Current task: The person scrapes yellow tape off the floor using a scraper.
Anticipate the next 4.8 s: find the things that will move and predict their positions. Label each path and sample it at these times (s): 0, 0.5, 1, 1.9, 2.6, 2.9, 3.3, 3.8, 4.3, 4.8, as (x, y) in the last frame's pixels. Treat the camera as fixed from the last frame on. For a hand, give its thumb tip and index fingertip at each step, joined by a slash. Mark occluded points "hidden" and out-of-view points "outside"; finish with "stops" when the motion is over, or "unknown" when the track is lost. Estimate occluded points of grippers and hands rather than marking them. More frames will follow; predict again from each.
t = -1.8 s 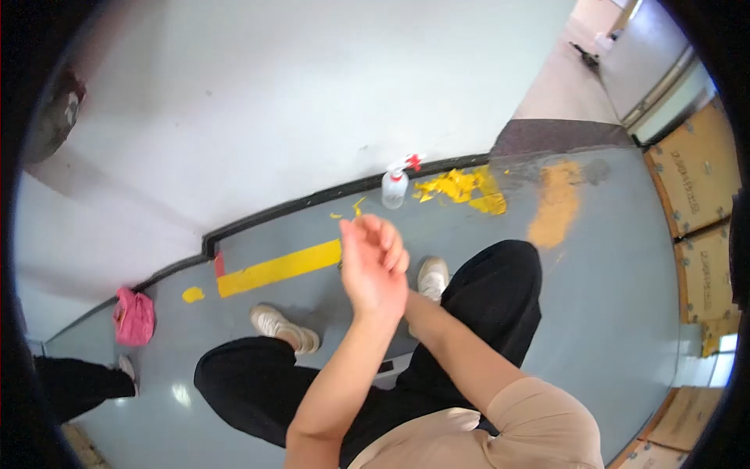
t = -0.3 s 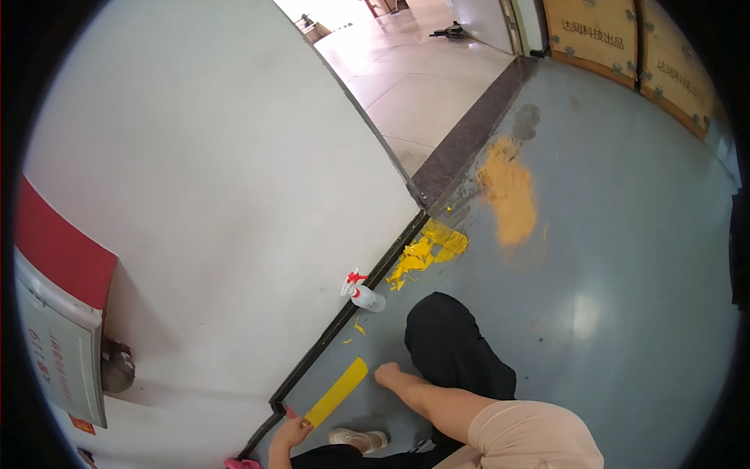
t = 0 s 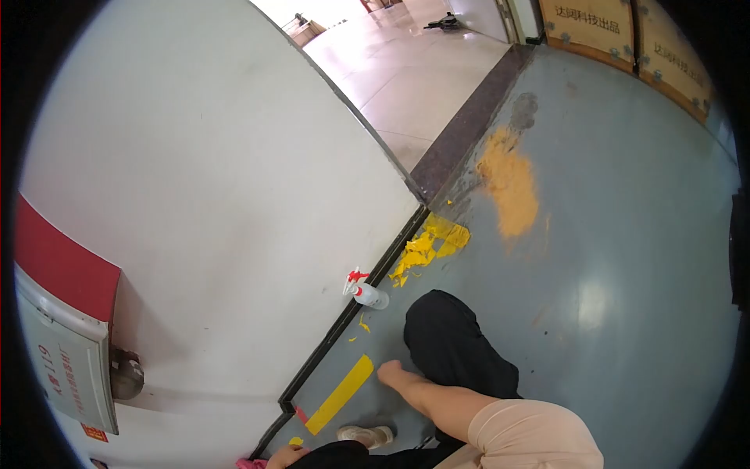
metal scraper with black handle: hidden (379, 366) (370, 373) (370, 379) (380, 389) (372, 385) (373, 381) (368, 386) (368, 377) (367, 373)
left hand: (309, 451)/(301, 451) (314, 419)/(308, 412) (347, 435)/(342, 427) (346, 461)/(348, 450) (346, 464)/(348, 449) (342, 464)/(346, 449) (346, 464)/(349, 450) stops
right hand: (384, 375)/(384, 374) (389, 371)/(386, 364) (383, 380)/(377, 371) (381, 385)/(375, 376) (388, 396)/(383, 385) (380, 394)/(376, 382) (378, 396)/(379, 380) (369, 399)/(373, 384) (373, 388)/(373, 374) (375, 382)/(373, 369)

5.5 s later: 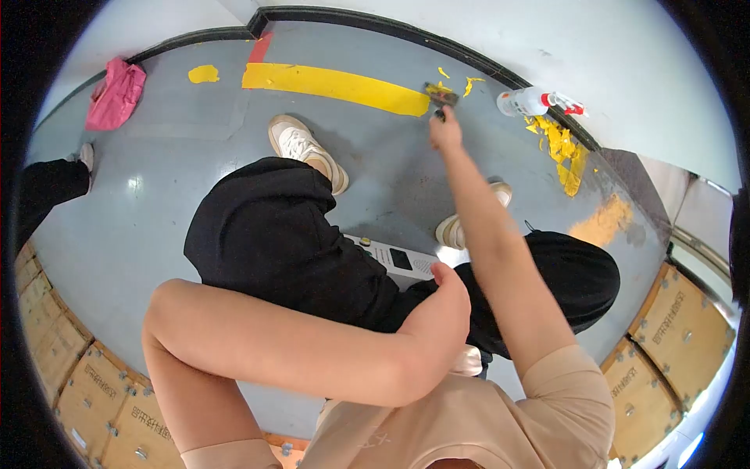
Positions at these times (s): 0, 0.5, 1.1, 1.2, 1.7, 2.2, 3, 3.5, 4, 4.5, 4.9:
metal scraper with black handle: (441, 102) (445, 136) (469, 86) (482, 101) (490, 108) (475, 128) (527, 145) (540, 145) (454, 115) (446, 119) (448, 127)
thin yellow tape scrap: (470, 86) (470, 86) (477, 80) (489, 91) hidden hidden hidden hidden hidden hidden hidden
left hand: (428, 336)/(440, 304) (425, 336)/(439, 304) (428, 326)/(439, 294) (426, 330)/(436, 298) (431, 323)/(441, 293) (434, 315)/(444, 286) (426, 303)/(434, 280) (429, 301)/(437, 278) (442, 318)/(453, 292) (435, 318)/(445, 287) (425, 315)/(437, 285)
right hand: (434, 119)/(450, 108) (437, 155)/(452, 143) (481, 100)/(480, 93) (495, 109)/(492, 103) (504, 120)/(502, 114) (499, 136)/(490, 123) (551, 148)/(541, 138) (556, 149)/(553, 142) (476, 132)/(474, 122) (466, 139)/(465, 131) (471, 145)/(469, 138)

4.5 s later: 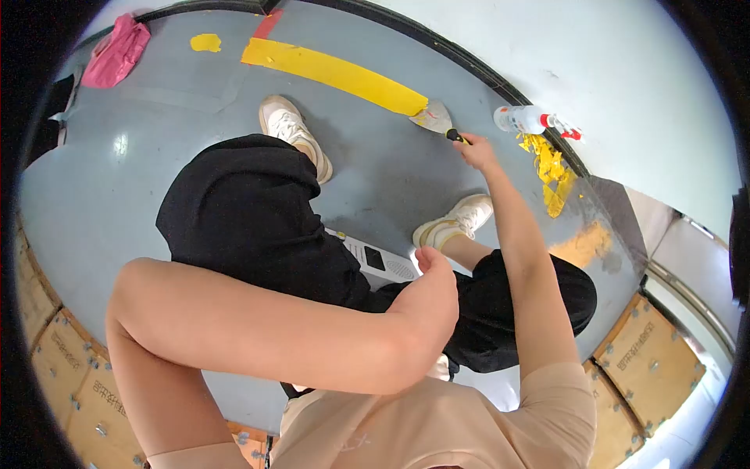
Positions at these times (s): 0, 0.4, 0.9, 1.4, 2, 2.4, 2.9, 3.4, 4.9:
metal scraper with black handle: (441, 124) (441, 132) (442, 122) (446, 116) (447, 117) (438, 120) (399, 161) (406, 142) (402, 132)
right hand: (458, 147)/(458, 139) (462, 154)/(460, 147) (460, 143)/(462, 138) (462, 127)/(467, 120) (462, 128)/(473, 122) (448, 134)/(461, 132) (395, 179)/(398, 190) (397, 156)/(396, 167) (395, 146)/(393, 153)

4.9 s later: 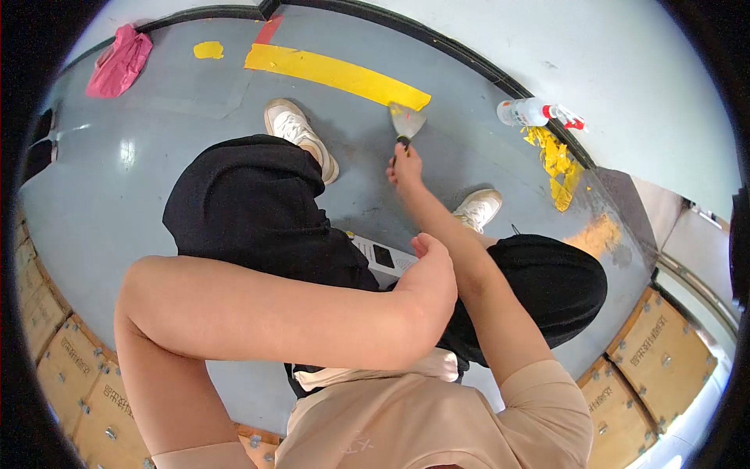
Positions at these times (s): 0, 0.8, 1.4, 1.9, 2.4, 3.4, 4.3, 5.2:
metal scraper with black handle: (405, 129) (403, 138) (406, 132) (410, 121) (413, 117) (423, 107) (439, 114) (454, 115)
left hand: (408, 305)/(418, 280) (411, 306)/(421, 280) (407, 309)/(419, 283) (409, 305)/(417, 280) (409, 313)/(418, 288) (413, 313)/(425, 284) (406, 320)/(420, 290) (404, 314)/(413, 288)
right hand: (400, 143)/(398, 150) (394, 151)/(393, 156) (397, 146)/(397, 151) (398, 139)/(397, 144) (404, 136)/(403, 142) (412, 124)/(411, 133) (458, 131)/(458, 128) (470, 127)/(473, 128)

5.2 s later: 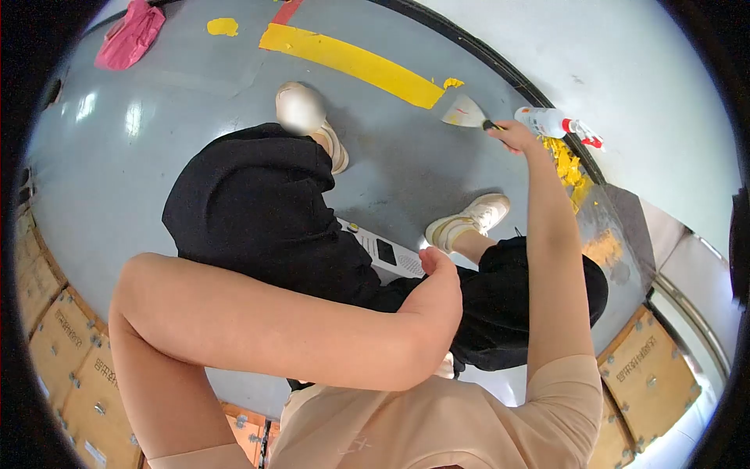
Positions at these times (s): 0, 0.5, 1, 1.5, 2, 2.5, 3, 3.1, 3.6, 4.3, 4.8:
metal scraper with black handle: (472, 117) (478, 123) (474, 124) (473, 130) (470, 134) (466, 129) (469, 128) (457, 114) (455, 115) (459, 110) (460, 104)
right hand: (488, 132)/(490, 132) (492, 136)/(494, 137) (487, 137)/(491, 139) (485, 142)/(491, 148) (477, 147)/(483, 147) (476, 142)/(484, 146) (478, 142)/(487, 151) (468, 131)/(480, 141) (469, 135)/(484, 140) (469, 125)/(490, 129) (468, 118)/(490, 121)

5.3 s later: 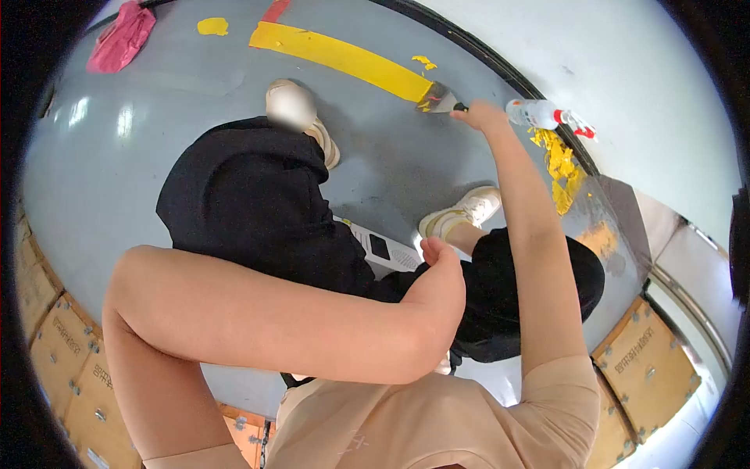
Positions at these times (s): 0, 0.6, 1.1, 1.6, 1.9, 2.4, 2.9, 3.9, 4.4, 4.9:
metal scraper with black handle: (446, 102) (444, 99) (433, 112) (396, 144) (424, 108) (406, 120) (407, 115) (401, 115) (414, 109) (423, 119)
right hand: (453, 115)/(474, 116) (451, 115)/(470, 118) (444, 131)/(461, 142) (391, 159)/(392, 174) (411, 118)/(405, 134) (393, 137)/(388, 152) (397, 126)/(391, 140) (392, 122)/(388, 137) (404, 116)/(398, 132) (414, 126)/(412, 138)

